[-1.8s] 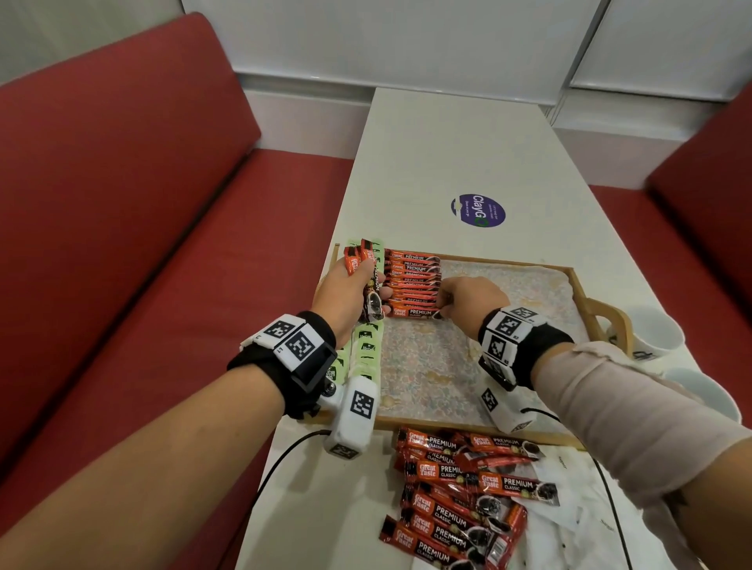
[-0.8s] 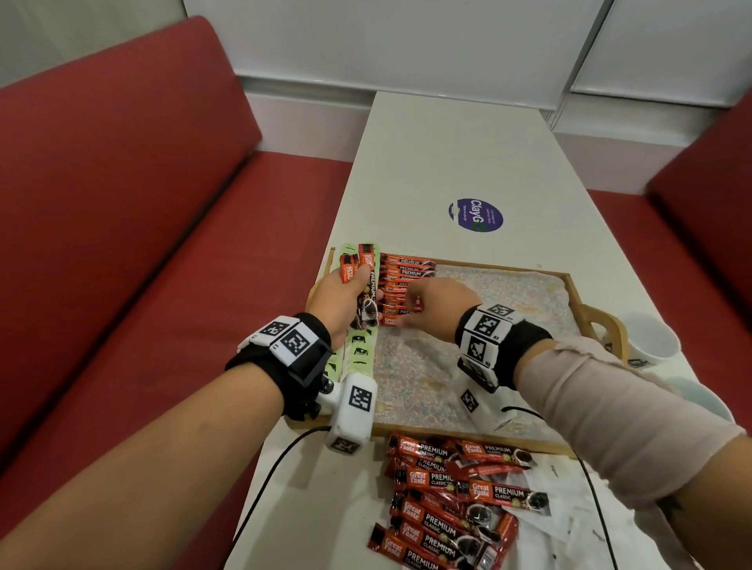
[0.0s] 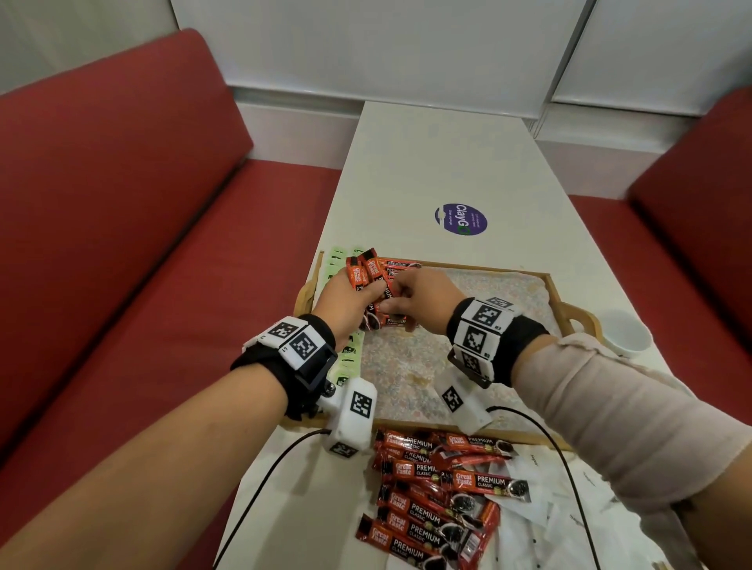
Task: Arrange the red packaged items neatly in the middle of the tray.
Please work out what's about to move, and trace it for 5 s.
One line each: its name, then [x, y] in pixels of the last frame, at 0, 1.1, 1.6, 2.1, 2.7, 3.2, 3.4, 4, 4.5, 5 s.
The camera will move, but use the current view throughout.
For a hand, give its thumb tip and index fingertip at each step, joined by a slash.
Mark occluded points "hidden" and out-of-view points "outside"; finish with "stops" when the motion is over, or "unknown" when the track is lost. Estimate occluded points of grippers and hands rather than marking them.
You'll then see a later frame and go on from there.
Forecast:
bunch of red coffee sachets: [364, 289] [342, 289] [344, 290] [349, 288] [330, 281] [330, 284] [330, 285] [339, 289] [365, 294] [387, 314]
red coffee sachet: [381, 276] [392, 326] stops
red coffee sachet: hidden hidden hidden [362, 285] [391, 304] [393, 336] stops
left hand: [383, 280]/[389, 269] [348, 265]/[352, 269] [346, 265]/[357, 268] [354, 263]/[369, 260] [338, 258]/[354, 253] [340, 263]/[353, 257] [341, 263]/[355, 260] [345, 261]/[364, 264] [359, 257]/[390, 265] [377, 293]/[372, 287]
right hand: [380, 306]/[400, 304] [411, 324]/[416, 315] [391, 319]/[405, 310] [368, 316]/[364, 307] [403, 317]/[404, 316] [410, 333]/[413, 324] [406, 329]/[413, 319] [396, 327]/[412, 321] [357, 343]/[359, 303] [398, 318]/[398, 318]

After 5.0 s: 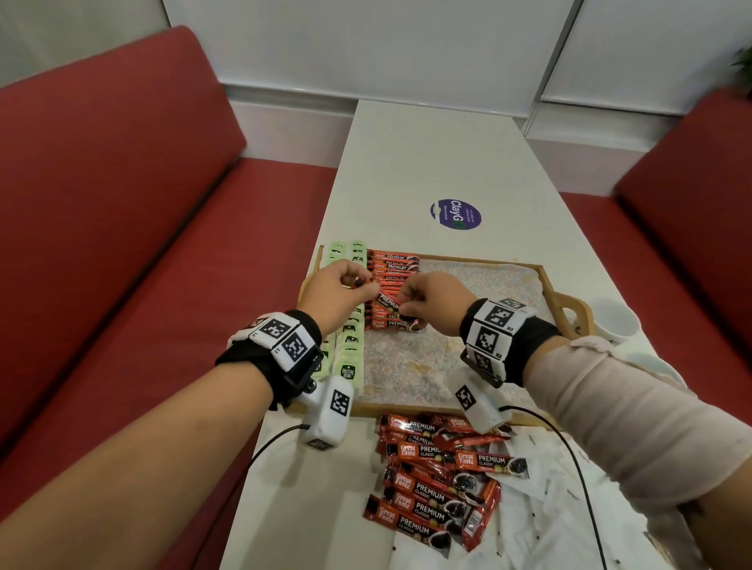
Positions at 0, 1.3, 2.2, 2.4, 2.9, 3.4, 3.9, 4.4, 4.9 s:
bunch of red coffee sachets: [389, 303] [394, 330] [396, 335] [396, 335] [396, 335] [396, 335] [396, 335] [396, 335] hidden
bunch of red coffee sachets: [422, 507] [422, 507] [422, 507] [422, 507] [406, 503] [382, 483] [381, 473] [374, 440] [373, 391]
left hand: [379, 283]/[375, 277] [372, 322]/[366, 318] [396, 444]/[390, 428] [400, 498]/[395, 471] [390, 546]/[365, 468] [371, 535]/[356, 474] [354, 539]/[339, 481] [382, 438]/[388, 463] [385, 353]/[398, 370]
right hand: [400, 308]/[400, 308] [405, 323]/[415, 317] [419, 443]/[434, 427] [415, 508]/[431, 465] [411, 533]/[435, 467] [406, 514]/[406, 470] [394, 507]/[400, 477] [363, 466]/[375, 460] [395, 404]/[398, 386]

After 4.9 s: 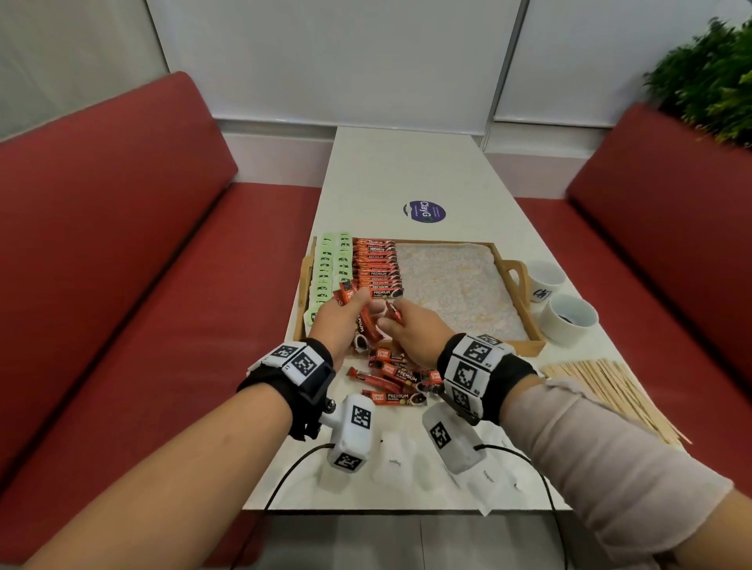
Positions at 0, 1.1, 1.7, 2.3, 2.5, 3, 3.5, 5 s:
bunch of red coffee sachets: [361, 315] [347, 264] [338, 254] [342, 265] stops
red coffee sachet: hidden [390, 279] [377, 294] [377, 296] [379, 293] [379, 293] [379, 293] hidden
red coffee sachet: hidden hidden hidden hidden hidden [361, 257] [371, 266] [377, 300]
left hand: [368, 287]/[378, 298] [364, 261]/[358, 260] [353, 252]/[349, 250] [354, 249]/[356, 252] [355, 247]/[357, 246] [360, 250]/[367, 246] [358, 249]/[360, 245] [361, 239]/[365, 246]
right hand: [376, 319]/[379, 312] [401, 287]/[403, 285] [397, 297]/[398, 289] [388, 293]/[396, 286] [369, 287]/[383, 276] [362, 270]/[375, 276] [373, 279]/[387, 275] [354, 280]/[364, 285]

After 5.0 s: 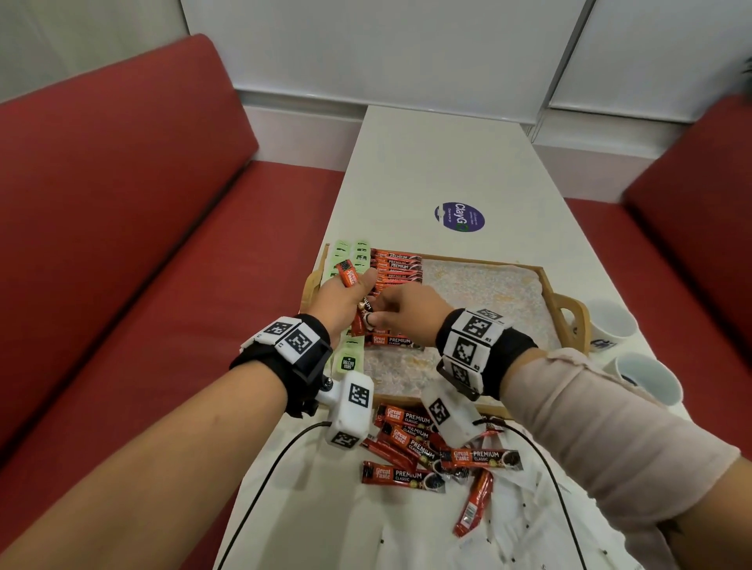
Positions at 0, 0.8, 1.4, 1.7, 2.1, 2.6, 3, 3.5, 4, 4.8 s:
bunch of red coffee sachets: [354, 294] [344, 315] [345, 316] [346, 313] [370, 296] [391, 307] [399, 342] [398, 353] [397, 356] [397, 366]
red coffee sachet: [365, 304] [394, 333] [393, 347] [393, 349] [398, 350] [398, 350] [398, 350] hidden hidden hidden
left hand: [380, 267]/[384, 276] [331, 249]/[347, 275] [334, 252]/[347, 279] [342, 273]/[350, 279] [367, 270]/[378, 270] [384, 278]/[375, 286] [385, 333]/[383, 332] [376, 346]/[375, 336] [376, 351]/[373, 333] [410, 418]/[407, 395]
right hand: [367, 317]/[379, 323] [421, 343]/[423, 340] [418, 343]/[419, 334] [414, 344]/[415, 334] [373, 319]/[382, 303] [396, 312]/[397, 309] [419, 339]/[420, 337] [416, 359]/[424, 346] [411, 357]/[422, 347] [465, 455]/[464, 403]

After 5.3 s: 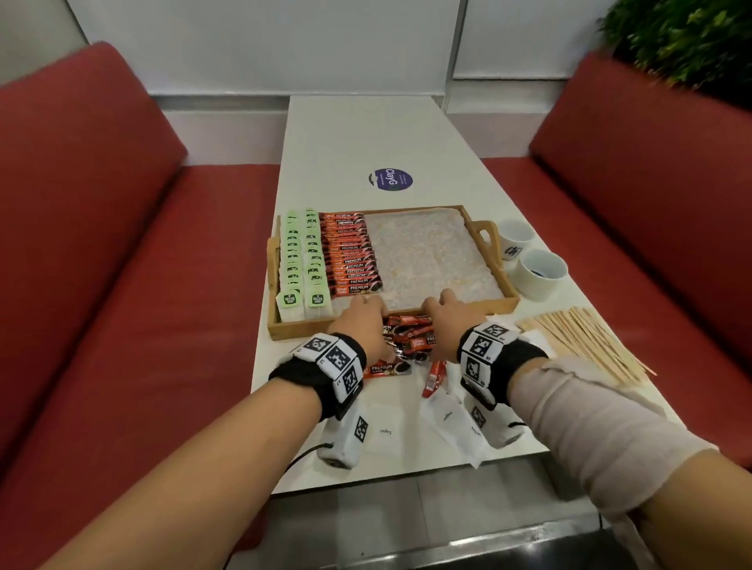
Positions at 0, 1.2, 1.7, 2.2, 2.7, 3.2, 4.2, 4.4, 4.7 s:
bunch of red coffee sachets: [409, 333] [394, 341] [401, 305] [387, 300] [373, 316] [361, 311] [319, 248] [320, 245] [323, 239]
red coffee sachet: hidden [404, 390] [404, 390] [404, 390] [407, 397] [405, 369] [368, 282] [364, 290] [354, 292]
left hand: [395, 357]/[386, 314] [379, 373]/[370, 334] [406, 355]/[372, 310] [402, 337]/[399, 298] [385, 333]/[380, 334] [380, 329]/[367, 334] [338, 255]/[337, 258] [338, 252]/[336, 254] [340, 245]/[338, 247]
right hand: [430, 351]/[427, 312] [419, 342]/[408, 329] [391, 314]/[398, 311] [367, 317]/[376, 302] [385, 380]/[414, 373] [399, 379]/[416, 373] [388, 287]/[390, 281] [385, 290]/[385, 287] [376, 288]/[375, 286]

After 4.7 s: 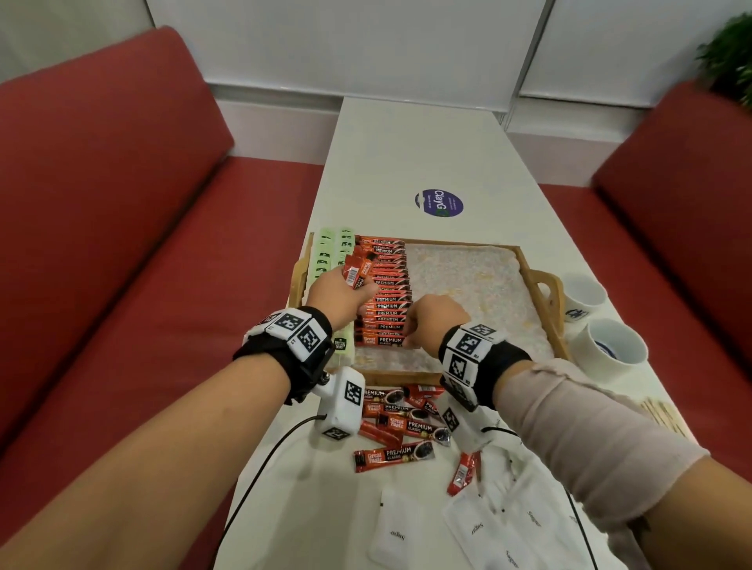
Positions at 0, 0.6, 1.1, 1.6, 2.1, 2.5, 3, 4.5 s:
bunch of red coffee sachets: [356, 273] [356, 272] [351, 275] [347, 277] [346, 292] [338, 291] [326, 274] [345, 295]
red coffee sachet: hidden hidden hidden hidden [361, 285] [383, 295] [385, 349] [379, 355]
left hand: [375, 285]/[372, 288] [378, 286]/[372, 286] [368, 275]/[368, 282] [366, 275]/[366, 283] [371, 283]/[378, 285] [365, 275]/[366, 274] [347, 265]/[346, 266] [357, 281]/[369, 290]
right hand: [409, 340]/[408, 337] [395, 344]/[403, 333] [391, 339]/[403, 328] [387, 330]/[401, 328] [357, 307]/[367, 300] [384, 310]/[393, 316] [410, 345]/[406, 337] [365, 327]/[365, 301]

